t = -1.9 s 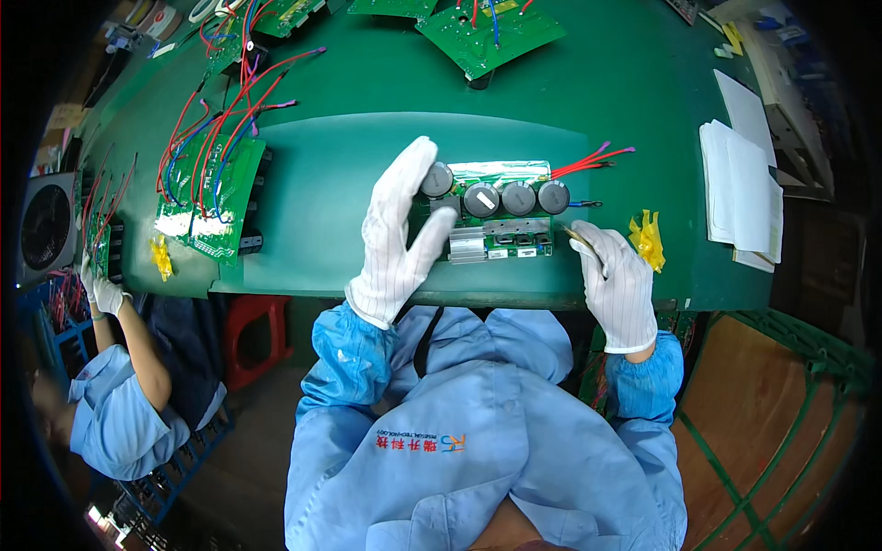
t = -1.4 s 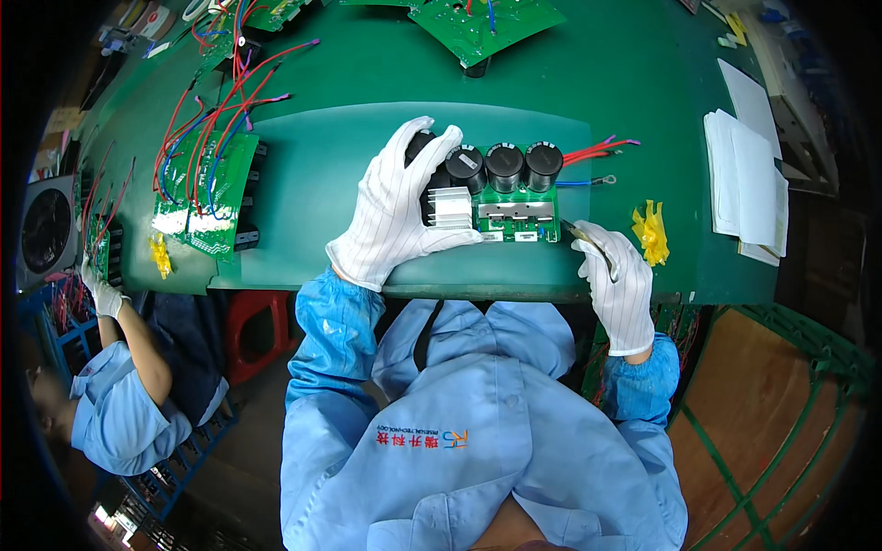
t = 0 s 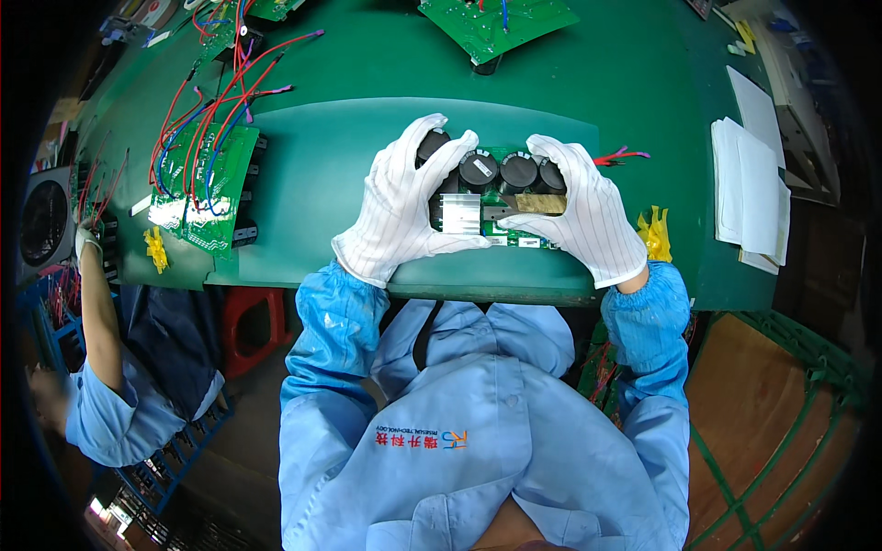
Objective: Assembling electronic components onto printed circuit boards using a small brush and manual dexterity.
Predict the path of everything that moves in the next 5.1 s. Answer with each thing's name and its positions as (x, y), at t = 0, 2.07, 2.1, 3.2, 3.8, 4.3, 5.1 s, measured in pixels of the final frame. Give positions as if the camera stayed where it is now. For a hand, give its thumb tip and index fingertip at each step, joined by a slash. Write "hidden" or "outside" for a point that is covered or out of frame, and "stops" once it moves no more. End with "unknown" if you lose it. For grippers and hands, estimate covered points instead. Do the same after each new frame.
small blade tool with tape-wrapped handle: (537, 204) (566, 241) (566, 241) (560, 239) stops
left hand: (485, 241)/(472, 136) (487, 252)/(479, 148) (487, 251)/(479, 148) (488, 252)/(482, 147) (487, 253)/(486, 161) (482, 257)/(479, 162) (484, 250)/(486, 163)
right hand: (512, 220)/(537, 143) (578, 250)/(573, 226) (578, 251)/(573, 226) (575, 246)/(568, 224) (572, 248)/(571, 227) stops

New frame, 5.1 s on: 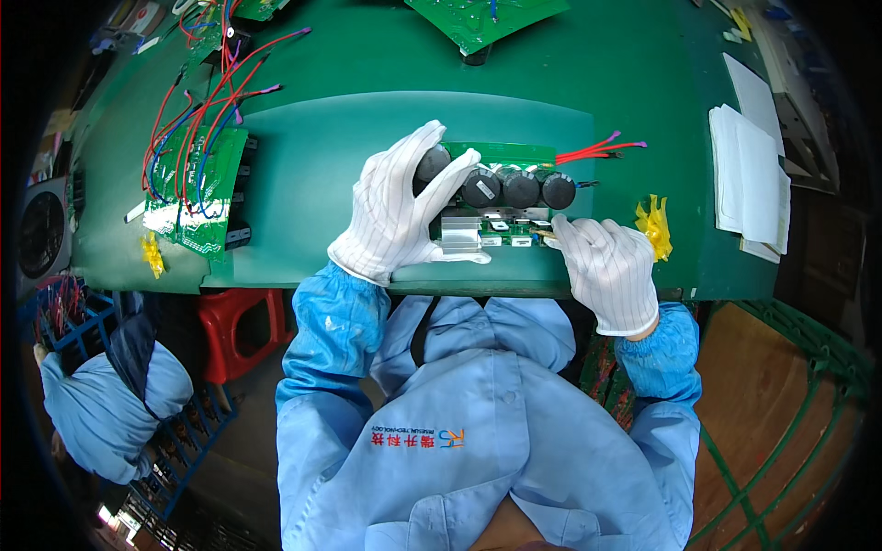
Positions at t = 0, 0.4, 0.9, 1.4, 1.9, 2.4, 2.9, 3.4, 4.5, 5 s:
left hand: (479, 244)/(478, 156) (478, 244)/(481, 158) (471, 244)/(477, 162) (466, 236)/(480, 163) (484, 235)/(489, 163) (475, 224)/(491, 165) (482, 238)/(491, 161) (482, 233)/(485, 157) (486, 237)/(486, 155) (476, 220)/(488, 157)
right hand: (565, 242)/(564, 221) (574, 242)/(572, 225) (574, 257)/(580, 257) (575, 255)/(577, 248) (576, 257)/(576, 244) (571, 250)/(576, 245) (564, 255)/(573, 246) (563, 251)/(561, 242) stops

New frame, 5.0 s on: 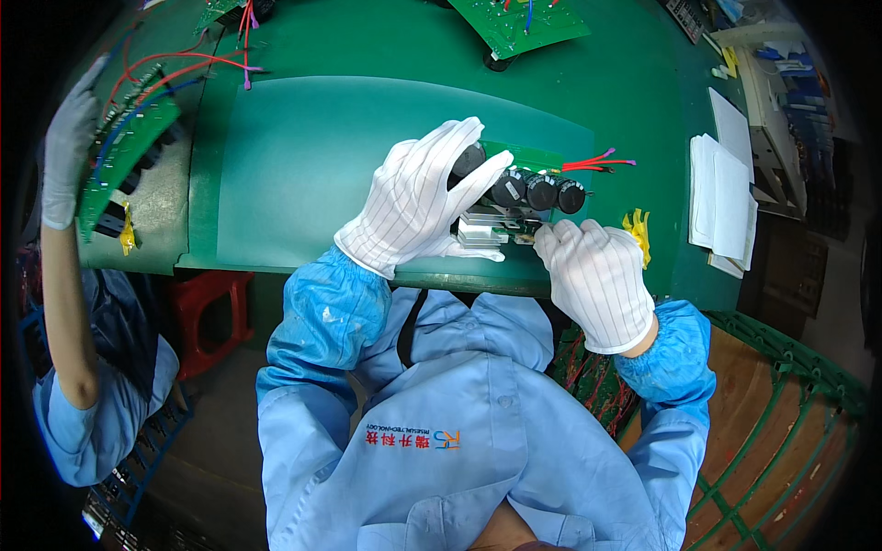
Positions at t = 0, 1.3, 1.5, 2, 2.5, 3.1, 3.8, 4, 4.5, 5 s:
green circuit board with large capacitors and wires: (509, 196) (508, 195) (506, 193) (507, 194) (508, 182) (498, 177) (493, 173) (492, 177) (491, 182) (494, 194)
small blade tool with tape-wrapped handle: (540, 241) (538, 239) (552, 237) (538, 241) (498, 325) (566, 246) (560, 244) (569, 236) (579, 220) (585, 231)
left hand: (481, 217)/(507, 157) (489, 228)/(504, 154) (493, 235)/(503, 153) (491, 239)/(504, 151) (500, 231)/(501, 138) (473, 193)/(479, 123) (454, 158)/(460, 111) (455, 169)/(463, 116) (473, 219)/(469, 129) (437, 241)/(467, 168)
right hand: (564, 252)/(560, 243) (564, 245)/(564, 242) (569, 245)/(566, 232) (562, 254)/(550, 225) (526, 312)/(529, 311) (564, 253)/(567, 235) (556, 256)/(558, 231) (560, 246)/(563, 225) (565, 225)/(560, 208) (570, 235)/(566, 215)

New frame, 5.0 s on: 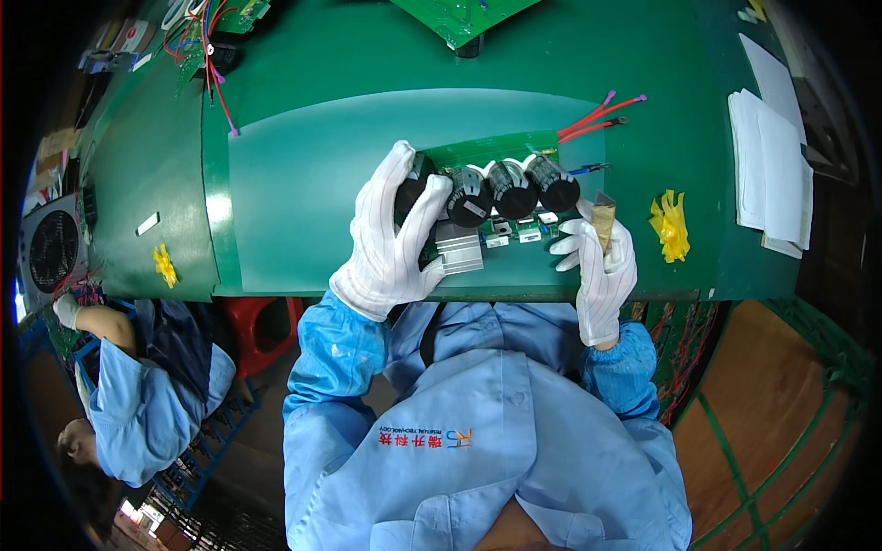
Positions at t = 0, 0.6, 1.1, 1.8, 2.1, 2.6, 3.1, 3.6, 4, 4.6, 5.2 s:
green circuit board with large capacitors and wires: (487, 197) (491, 198) (491, 197) (483, 193) (502, 159) (487, 179) (350, 162) (366, 182) (369, 181) (275, 150) (263, 155)
small blade tool with tape-wrapped handle: (604, 223) (532, 243) (532, 240) (593, 236) (671, 254) (655, 257) (631, 240) (488, 226) (430, 212) (611, 184) (638, 168)
left hand: (438, 251)/(444, 177) (440, 249)/(453, 183) (442, 261)/(469, 188) (465, 248)/(464, 166) (468, 217)/(574, 160) (427, 230)/(536, 167) (342, 219)/(300, 130) (349, 242)/(336, 182) (351, 239)/(340, 177) (282, 198)/(215, 163) (491, 208)/(490, 130)
right hand: (585, 230)/(582, 206) (555, 251)/(550, 232) (559, 248)/(551, 232) (614, 249)/(613, 227) (672, 262)/(687, 248) (660, 266)/(676, 250) (633, 249)/(646, 226) (514, 238)/(503, 213) (466, 225)/(439, 201) (612, 197)/(620, 172) (640, 185)/(637, 167)

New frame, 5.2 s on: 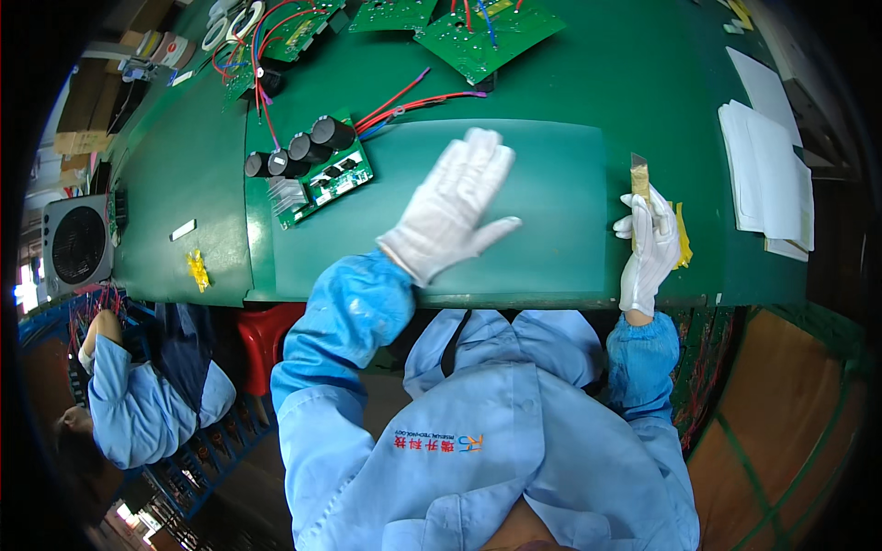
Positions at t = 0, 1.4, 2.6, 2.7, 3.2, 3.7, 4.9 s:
green circuit board with large capacitors and wires: (310, 168) (339, 177) (465, 208) (465, 206) (468, 204) (472, 202) (467, 195)
small blade tool with tape-wrapped handle: (639, 185) (643, 185) (642, 187) (643, 188) (536, 247) (556, 226) (527, 237)
left hand: (511, 226)/(508, 155) (329, 184)/(261, 158) (418, 201)/(387, 154) (421, 197)/(389, 154) (425, 192)/(392, 152) (427, 189)/(393, 149) (414, 177)/(402, 142)
right hand: (642, 199)/(639, 185) (640, 197)/(642, 185) (641, 199)/(643, 187) (641, 201)/(643, 189) (555, 258)/(544, 235) (548, 239)/(553, 216) (526, 239)/(499, 200)

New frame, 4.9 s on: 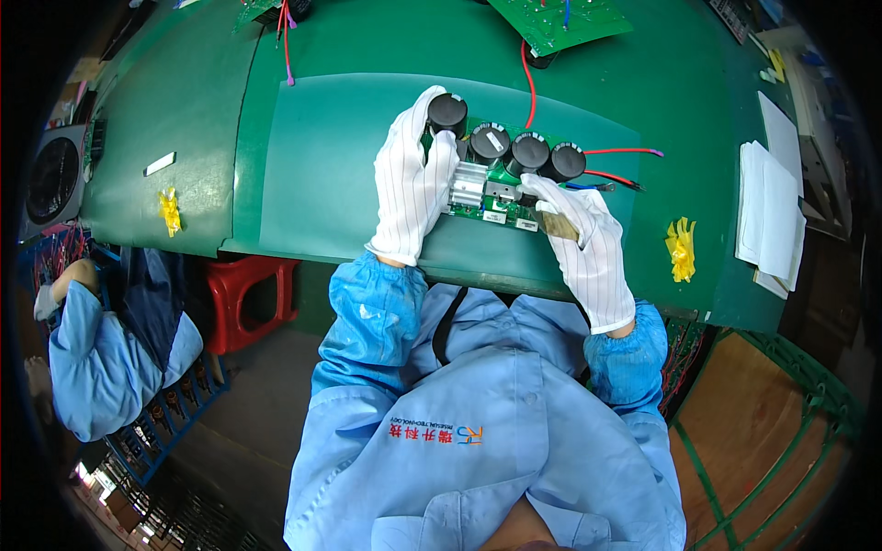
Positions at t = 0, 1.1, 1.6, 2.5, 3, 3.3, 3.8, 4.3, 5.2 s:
green circuit board with large capacitors and wires: (500, 168) (518, 199) (517, 199) (516, 204) (518, 208) (520, 207) (513, 198) stops
small blade tool with tape-wrapped handle: (557, 225) (571, 276) (542, 252) (562, 266) (563, 269) (553, 265) (555, 269) (538, 280) (533, 289)
left hand: (444, 137)/(439, 96) (443, 182)/(454, 118) (446, 185)/(456, 122) (445, 192)/(454, 126) (446, 197)/(455, 130) (448, 194)/(454, 129) (441, 166)/(450, 116) stops
right hand: (554, 226)/(537, 181) (580, 302)/(584, 260) (576, 278)/(576, 255) (586, 284)/(590, 270) (578, 281)/(586, 281) (575, 282)/(581, 283) (578, 290)/(587, 295) (568, 295)/(576, 299) (556, 305)/(573, 319)

